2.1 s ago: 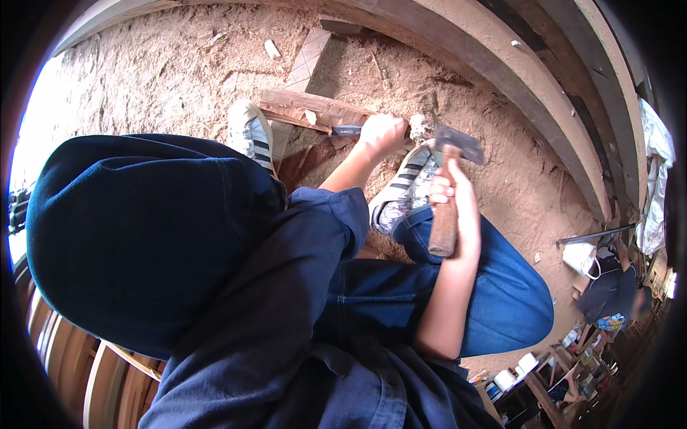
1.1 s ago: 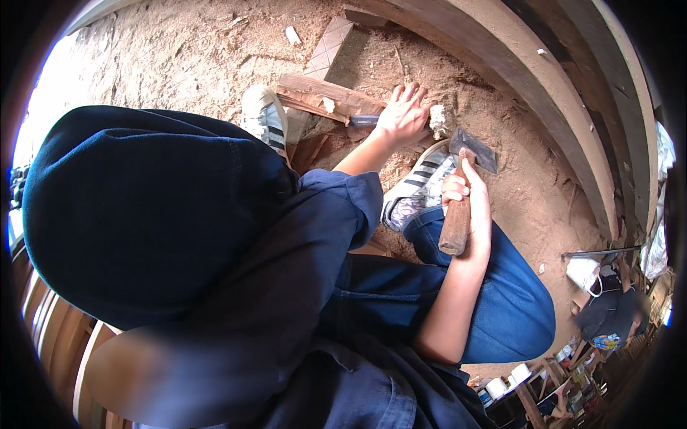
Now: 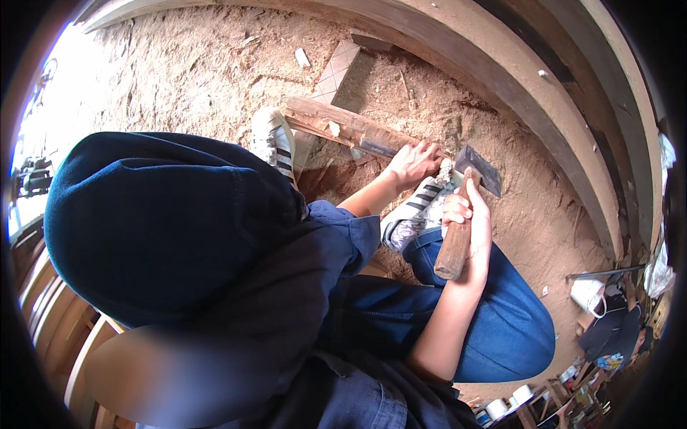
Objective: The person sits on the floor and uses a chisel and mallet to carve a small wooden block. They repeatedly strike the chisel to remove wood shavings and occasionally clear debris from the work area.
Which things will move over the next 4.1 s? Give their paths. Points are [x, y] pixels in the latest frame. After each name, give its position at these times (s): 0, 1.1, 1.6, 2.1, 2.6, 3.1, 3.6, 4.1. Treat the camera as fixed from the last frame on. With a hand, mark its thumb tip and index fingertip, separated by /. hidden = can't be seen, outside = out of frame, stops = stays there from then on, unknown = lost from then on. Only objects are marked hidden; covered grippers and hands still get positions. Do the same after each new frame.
wooden-handled hammer: [464, 201] [452, 212] [455, 210] [464, 210] [447, 205] [442, 200] [502, 227] [498, 225]
chisel with frayed handle end: [406, 158] [392, 155] [391, 159] [396, 159] [395, 152] stops
left hand: [430, 168]/[433, 162] [416, 168]/[411, 162] [410, 171]/[408, 167] [410, 166]/[408, 166] [423, 170]/[414, 159] [415, 164]/[410, 159] stops
right hand: [473, 178]/[465, 192] [460, 196]/[454, 209] [462, 192]/[456, 205] [473, 192]/[469, 204] [454, 190]/[445, 201] [458, 188]/[450, 202] [501, 207]/[492, 215] [504, 204]/[494, 214]

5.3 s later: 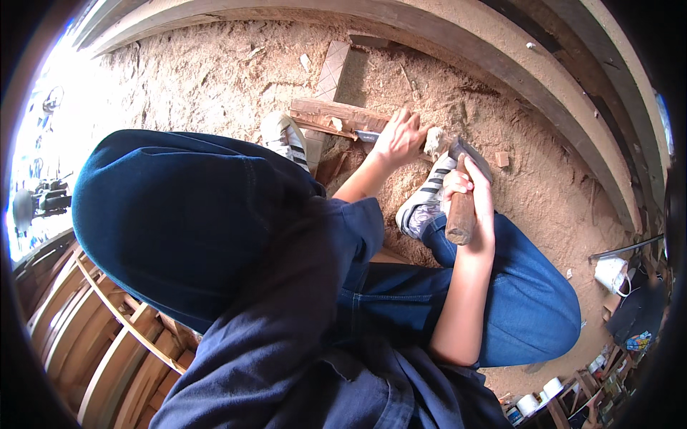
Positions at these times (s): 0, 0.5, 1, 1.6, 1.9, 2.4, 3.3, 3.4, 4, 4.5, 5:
wooden-handled hammer: [464, 182] [471, 182] [472, 182] [469, 186] [471, 189] [465, 189] [463, 191] [469, 189] [483, 188] [469, 180] [451, 177]
chisel with frayed handle end: [399, 138] [400, 132] [407, 122] [406, 150] [411, 145] [403, 145] [400, 141] [398, 140] [398, 135] stops
left hand: [422, 148]/[425, 128] [435, 141]/[422, 119] [444, 137]/[429, 117] [434, 153]/[441, 144] [432, 152]/[445, 143] [426, 161]/[430, 143] [427, 159]/[417, 148] [426, 158]/[417, 147] [429, 151]/[419, 140] [422, 143]/[409, 134] [421, 142]/[413, 135]
right hand: [471, 157]/[468, 171] [481, 163]/[476, 176] [478, 165]/[473, 176] [477, 163]/[477, 180] [478, 166]/[478, 180] [471, 167]/[472, 177] [463, 169]/[460, 184] [471, 169]/[468, 184] [485, 167]/[483, 180] [466, 160]/[462, 171] [442, 161]/[448, 171]

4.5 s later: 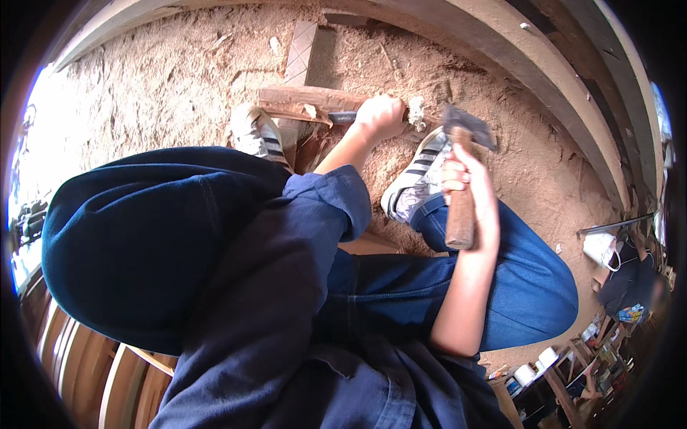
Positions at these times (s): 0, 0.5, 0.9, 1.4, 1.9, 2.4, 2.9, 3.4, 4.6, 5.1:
wooden-handled hammer: [462, 164] [442, 161] [473, 165] [499, 163] [502, 168] [442, 161] [442, 166] [444, 164] [459, 167] [458, 165]
chisel with frayed handle end: [376, 115] [380, 115] [377, 114] [378, 114] [375, 113] [369, 111] [374, 104] [371, 99] [386, 115] [397, 121]
left hand: [407, 124]/[393, 114] [406, 122]/[397, 116] [402, 122]/[396, 116] [410, 123]/[394, 114] [410, 126]/[391, 115] [404, 115]/[388, 106] [400, 102]/[389, 100] [399, 99]/[392, 98] [402, 132]/[406, 113] [413, 136]/[415, 124]
right hand: [458, 143]/[454, 154] [432, 145]/[438, 154] [461, 148]/[464, 160] [484, 142]/[486, 151] [491, 147]/[496, 159] [431, 149]/[439, 157] [431, 150]/[438, 160] [435, 149]/[443, 158] [456, 144]/[459, 156] [454, 142]/[457, 156]

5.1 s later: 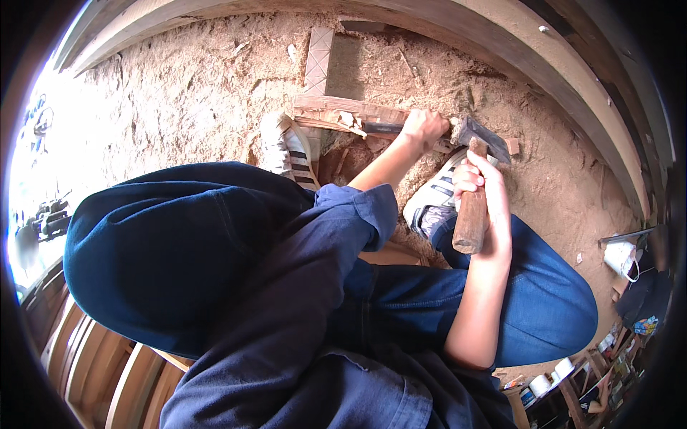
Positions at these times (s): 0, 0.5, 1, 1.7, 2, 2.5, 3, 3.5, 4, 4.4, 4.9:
wooden-handled hammer: [477, 175] [475, 179] [512, 207] [484, 180] [487, 185] [484, 207] [489, 214] [484, 190] [493, 195] [477, 197] [518, 205]
chisel with frayed handle end: [414, 128] [405, 139] [399, 122] [419, 138] [426, 142] [431, 150] [440, 153] [421, 145] [410, 140] stops
long wooden workpiece: [378, 117] [380, 119] [365, 111] [379, 133] [387, 131] stops
left hand: [431, 142]/[432, 130] [428, 139]/[431, 128] [414, 136]/[426, 114] [438, 138]/[440, 122] [448, 141]/[455, 124] [455, 151]/[457, 143] [461, 157]/[461, 150] [448, 158]/[441, 153] [437, 152]/[429, 146] [435, 155]/[429, 146] [439, 151]/[431, 141]
right hand: [472, 151]/[475, 165] [471, 151]/[475, 165] [520, 171]/[517, 189] [491, 142]/[485, 155] [498, 147]/[488, 160] [501, 166]/[495, 187] [502, 174]/[491, 186] [489, 162]/[481, 176] [502, 168]/[491, 182] [485, 174]/[479, 188] [519, 181]/[512, 193]

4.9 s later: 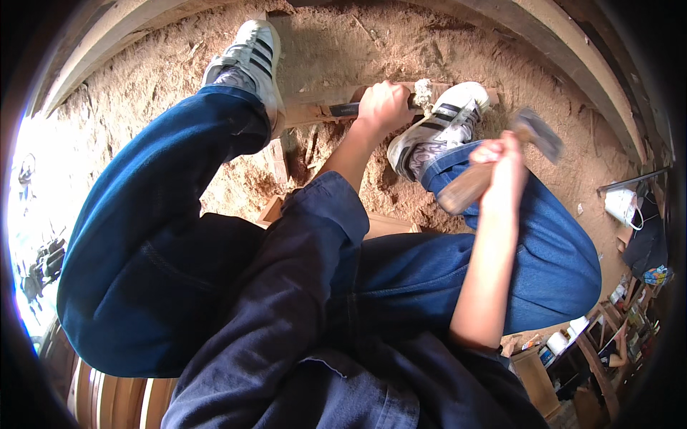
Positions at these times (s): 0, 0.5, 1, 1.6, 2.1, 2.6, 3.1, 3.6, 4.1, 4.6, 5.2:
wooden-handled hammer: [505, 154] [561, 160] [506, 149] [490, 144] [463, 143] [433, 133] [501, 142] [556, 139] [561, 142] [474, 128] [457, 133]
chisel with frayed handle end: [380, 105] [378, 102] [372, 102] [374, 103] [377, 100] [369, 96] [373, 99] [374, 99] [376, 96] [369, 97] [320, 78]
left hand: [412, 111]/[401, 103] [414, 107]/[399, 99] [402, 105]/[394, 99] [407, 107]/[394, 99] [403, 106]/[395, 97] [404, 106]/[390, 98] [408, 104]/[389, 93] [404, 103]/[391, 93] [405, 100]/[395, 92] [399, 102]/[388, 92] [355, 74]/[348, 68]
right hand: [501, 128]/[495, 142] [573, 130]/[558, 141] [510, 114]/[504, 131] [494, 111]/[490, 125] [463, 115]/[464, 130] [427, 124]/[428, 134] [497, 119]/[496, 128] [539, 110]/[536, 123] [552, 109]/[550, 125] [467, 104]/[471, 116] [456, 98]/[457, 109]

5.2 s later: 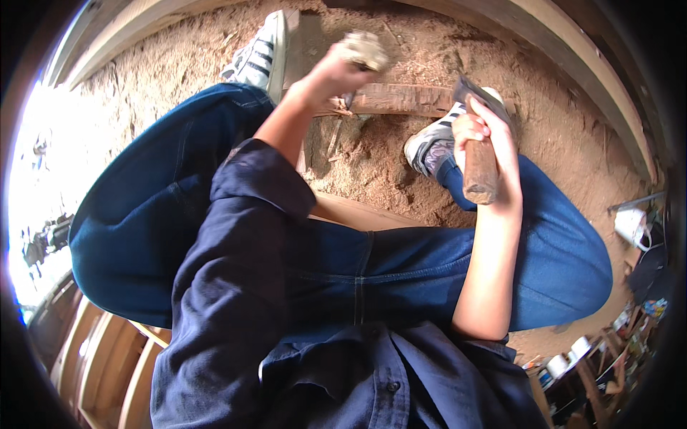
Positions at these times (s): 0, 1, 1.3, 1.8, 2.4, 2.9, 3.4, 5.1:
wooden-handled hammer: [477, 133] [482, 142] [488, 144] [486, 142] [492, 148] [480, 139] [463, 137] [468, 150]
chisel with frayed handle end: [354, 73] [375, 59] [380, 69] [365, 65] [307, 88] [305, 108] [295, 120] [312, 120]
left hand: [386, 73]/[380, 67] [409, 66]/[384, 59] [417, 70]/[384, 69] [406, 63]/[378, 61] [322, 106]/[338, 104] [327, 116]/[352, 111] [308, 128]/[320, 130] [319, 132]/[343, 135]
right hand: [477, 99]/[478, 111] [487, 109]/[484, 119] [489, 113]/[492, 130] [491, 117]/[487, 120] [503, 117]/[499, 134] [489, 105]/[482, 119] [466, 102]/[463, 116] [474, 116]/[471, 127]

